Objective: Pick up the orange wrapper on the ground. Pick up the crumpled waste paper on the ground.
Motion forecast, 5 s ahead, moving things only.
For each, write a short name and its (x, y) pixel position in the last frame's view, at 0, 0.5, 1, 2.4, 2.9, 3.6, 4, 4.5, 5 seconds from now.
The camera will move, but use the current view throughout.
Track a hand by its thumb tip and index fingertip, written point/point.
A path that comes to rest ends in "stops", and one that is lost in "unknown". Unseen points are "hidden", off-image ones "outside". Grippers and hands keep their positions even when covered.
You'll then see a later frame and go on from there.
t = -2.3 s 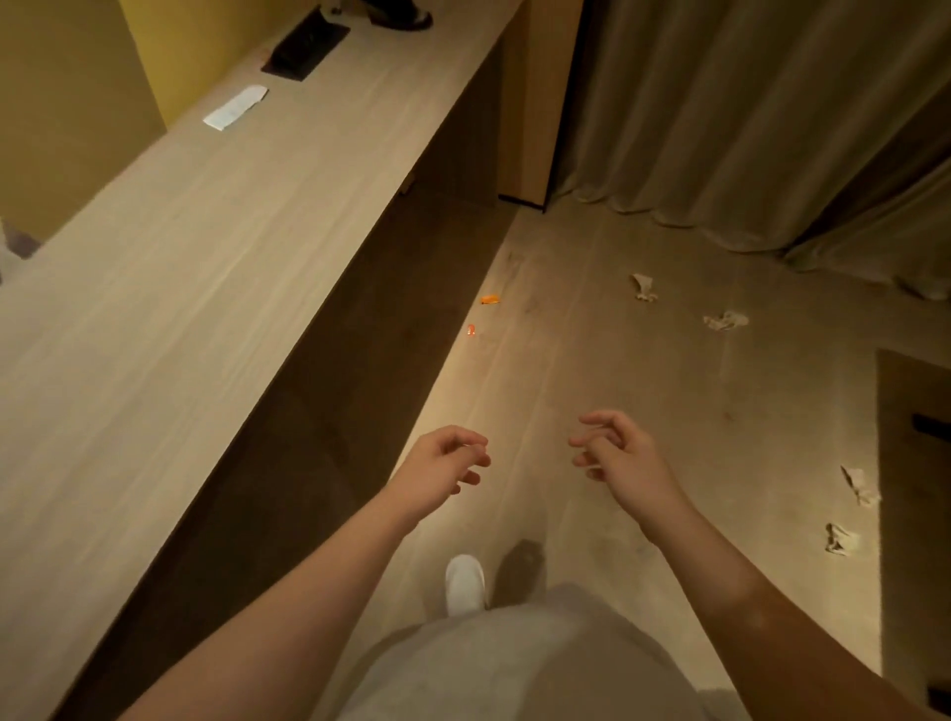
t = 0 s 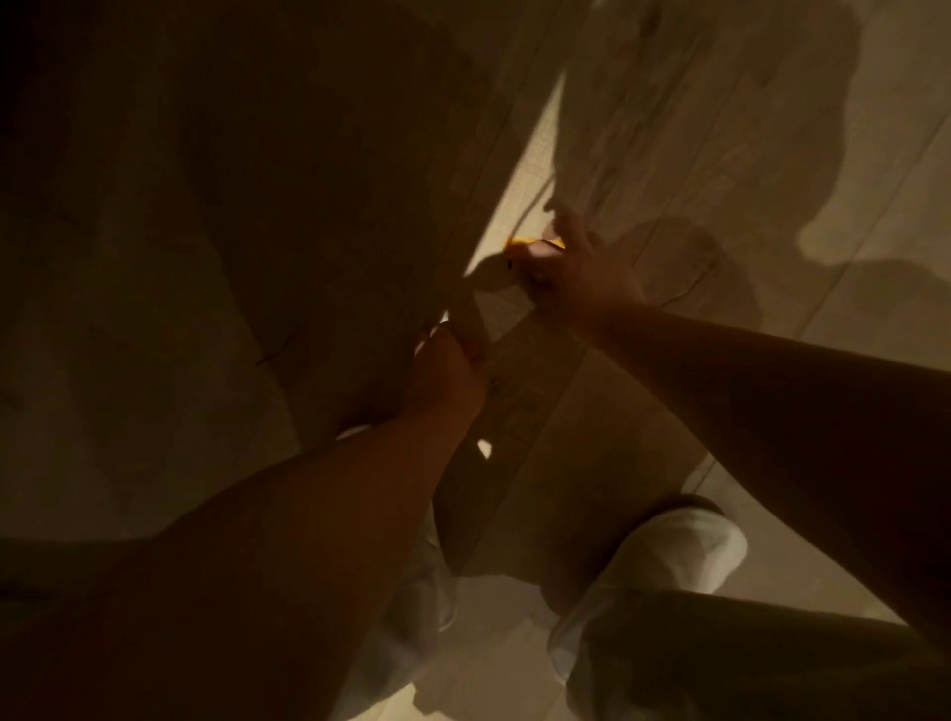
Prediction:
right hand: (521, 282)/(514, 259) (626, 347)/(622, 338) unknown

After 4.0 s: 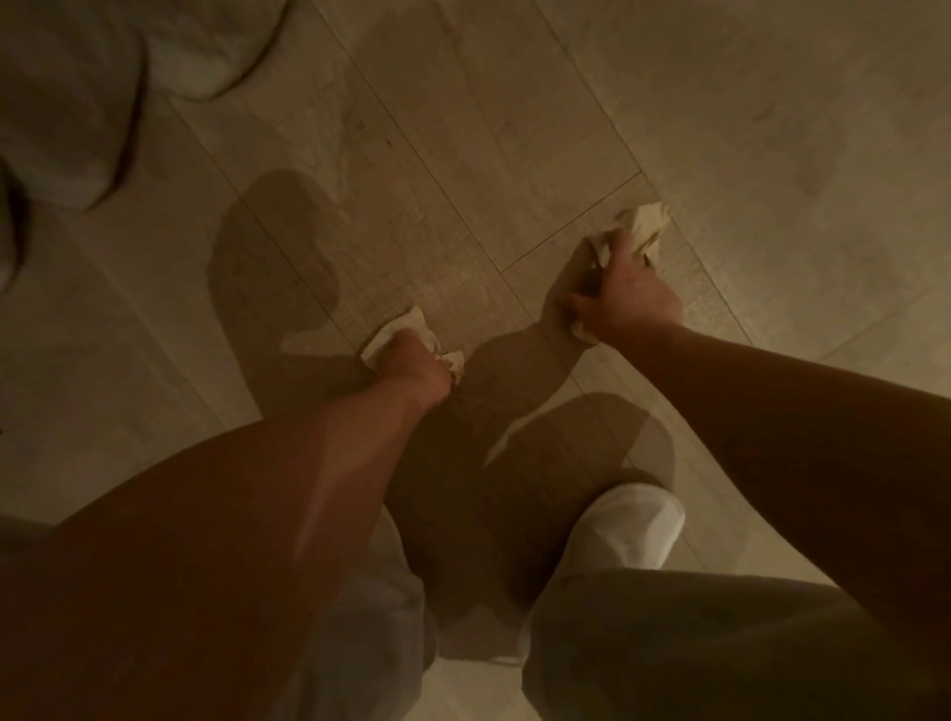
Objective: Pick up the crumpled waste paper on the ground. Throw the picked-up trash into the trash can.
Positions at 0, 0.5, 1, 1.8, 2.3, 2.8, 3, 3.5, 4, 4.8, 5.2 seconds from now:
crumpled waste paper: (410, 339) (454, 390) hidden hidden hidden hidden hidden hidden hidden hidden hidden
crumpled waste paper: (632, 242) (584, 369) hidden hidden hidden hidden hidden outside outside hidden hidden
left hand: (447, 364)/(420, 361) (466, 412)/(459, 401) unknown
right hand: (568, 293)/(614, 240) (595, 327)/(597, 349) unknown

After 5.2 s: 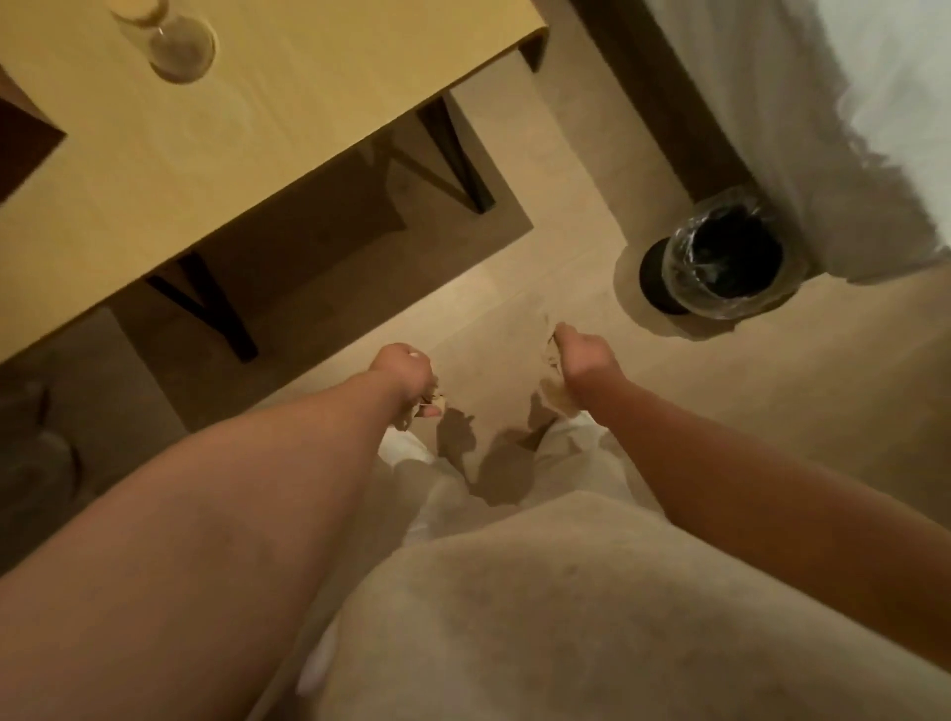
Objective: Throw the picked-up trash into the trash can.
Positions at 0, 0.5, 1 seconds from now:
crumpled waste paper: (556, 392) (806, 374) (840, 299)
crumpled waste paper: (431, 403) (757, 302) (792, 246)
crumpled waste paper: (553, 351) (826, 342) (865, 282)
left hand: (418, 376)/(431, 367) (741, 278)/(779, 287) (802, 230)/(802, 237)
right hand: (558, 333)/(555, 357) (844, 341)/(828, 336) (860, 275)/(848, 285)

